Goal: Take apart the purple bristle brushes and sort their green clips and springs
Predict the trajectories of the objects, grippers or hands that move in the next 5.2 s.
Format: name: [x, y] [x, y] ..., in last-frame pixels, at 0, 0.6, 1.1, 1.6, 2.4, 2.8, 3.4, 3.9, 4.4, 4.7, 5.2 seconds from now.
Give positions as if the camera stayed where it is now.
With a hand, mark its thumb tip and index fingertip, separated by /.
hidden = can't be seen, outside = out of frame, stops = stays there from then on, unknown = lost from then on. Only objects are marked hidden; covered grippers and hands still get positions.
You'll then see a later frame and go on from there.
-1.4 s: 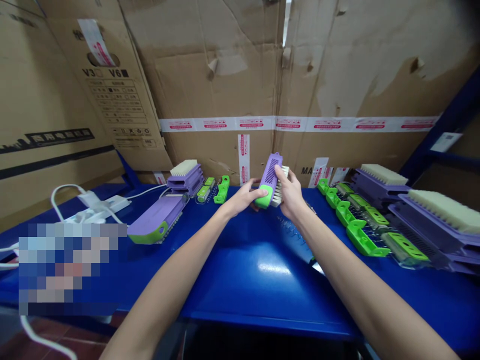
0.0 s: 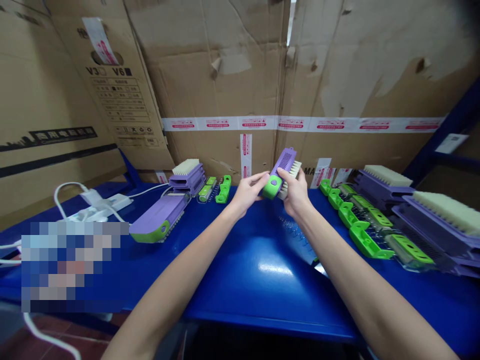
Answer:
purple bristle brush: [285, 170] [290, 180] [289, 181] [288, 181] [286, 181] [286, 182] [287, 181] [283, 175] [275, 176] [281, 175] [273, 184]
green end clip: [271, 187] [281, 185] [281, 185] [280, 187] [279, 187] [279, 188] [275, 190] [272, 200] [269, 203] [270, 191] [259, 194]
left hand: [269, 175]/[270, 172] [210, 161]/[231, 162] [196, 159]/[224, 157] [198, 155]/[230, 156] [216, 157]/[244, 174] [231, 159]/[243, 180] [265, 194]/[266, 179] [277, 211]/[273, 186] [279, 214]/[269, 190] [275, 203]/[270, 183] [263, 179]/[258, 178]
right hand: [278, 170]/[288, 164] [294, 171]/[291, 174] [293, 172]/[289, 174] [292, 172]/[288, 176] [289, 173]/[287, 176] [289, 174]/[287, 176] [283, 175]/[289, 176] [278, 176]/[293, 169] [271, 181]/[293, 169] [282, 170]/[289, 167] [289, 172]/[286, 177]

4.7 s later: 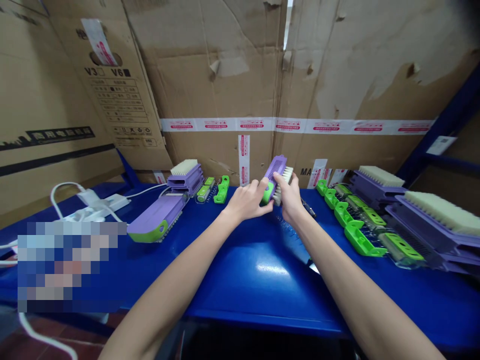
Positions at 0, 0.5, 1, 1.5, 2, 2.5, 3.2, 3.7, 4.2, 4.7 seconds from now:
purple bristle brush: [278, 175] [270, 184] [268, 185] [268, 183] [270, 180] [272, 176] [273, 176] [271, 178] [268, 181] [267, 178]
green end clip: [267, 191] [257, 194] [251, 189] [252, 185] [254, 182] [253, 183] [256, 182] [253, 185] [250, 185] [248, 184]
left hand: [272, 202]/[267, 183] [261, 180]/[256, 178] [262, 198]/[254, 176] [263, 194]/[254, 177] [265, 191]/[255, 174] [259, 182]/[257, 176] [261, 181]/[260, 181] [261, 182]/[258, 183] [264, 182]/[254, 179] [261, 183]/[260, 177]
right hand: [279, 171]/[286, 167] [286, 173]/[283, 177] [285, 176]/[283, 182] [286, 175]/[284, 180] [289, 170]/[285, 176] [286, 170]/[283, 171] [286, 170]/[283, 171] [282, 171]/[281, 172] [277, 173]/[280, 175] [279, 172]/[282, 172]

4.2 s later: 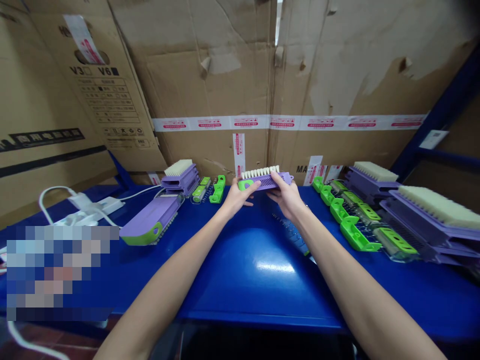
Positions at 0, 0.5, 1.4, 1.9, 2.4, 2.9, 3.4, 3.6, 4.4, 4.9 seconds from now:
green end clip: [245, 184] [243, 183] [252, 180] stops
left hand: [259, 181]/[249, 178] [256, 182]/[255, 176] [257, 178]/[261, 176] [258, 178]/[259, 177] [258, 175]/[262, 177] [259, 179]/[260, 178] [260, 178]/[260, 178] [259, 179]/[259, 179] [251, 169]/[259, 178] [242, 169]/[256, 185]
right hand: [272, 171]/[276, 174] [273, 170]/[277, 170] [284, 165]/[286, 165] [282, 166]/[279, 168] [283, 166]/[279, 168] [282, 168]/[278, 169] [283, 166]/[280, 168] [282, 167]/[279, 169] [283, 166]/[273, 171] [281, 166]/[269, 170]

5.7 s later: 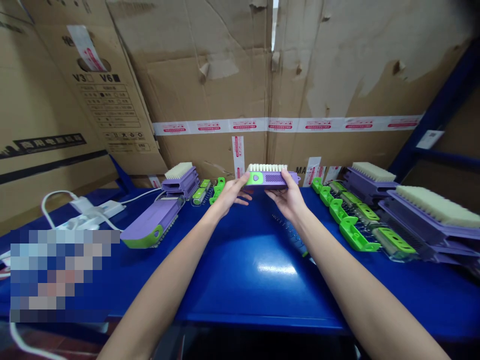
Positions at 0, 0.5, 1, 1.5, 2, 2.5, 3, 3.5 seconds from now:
left hand: [249, 172]/[253, 183] [252, 174]/[254, 182] [253, 175]/[254, 184] [249, 175]/[252, 183] [252, 176]/[254, 180] [255, 181]/[254, 179] stops

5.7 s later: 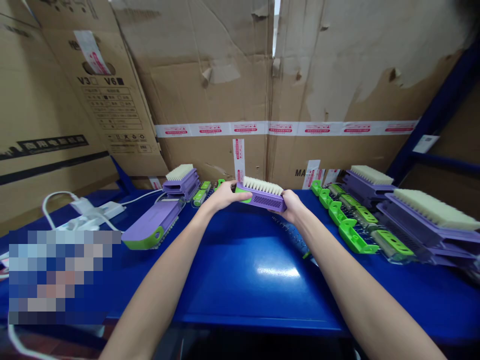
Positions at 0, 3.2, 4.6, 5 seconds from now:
purple bristle brush: [262, 194] [288, 184] [283, 180] [282, 181]
green end clip: [242, 194] [210, 171] [244, 207] [244, 207]
left hand: [252, 195]/[251, 187] [233, 175]/[217, 167] [239, 176]/[242, 180] [216, 168]/[232, 174]

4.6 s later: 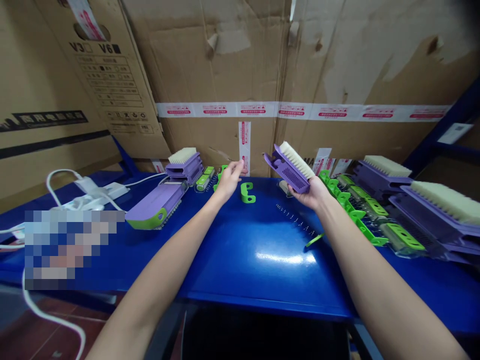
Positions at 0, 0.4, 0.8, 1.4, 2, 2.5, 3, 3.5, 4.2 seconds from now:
purple bristle brush: [290, 168] [289, 169] [285, 172] [285, 172] [287, 171] [285, 171] [280, 175] [268, 175] [270, 169]
left hand: [244, 161]/[246, 165] [220, 152]/[237, 159] [217, 151]/[236, 160] [226, 154]/[237, 162] [241, 163]/[240, 163] [249, 170]/[241, 166] [252, 167]/[247, 168] [259, 170]/[260, 175] [248, 164]/[247, 169]
right hand: [299, 174]/[293, 167] [297, 175]/[292, 169] [294, 177]/[288, 171] [295, 177]/[289, 169] [297, 175]/[291, 167] [296, 175]/[290, 169] [293, 174]/[287, 172] [288, 171]/[280, 172] [291, 167]/[289, 164]

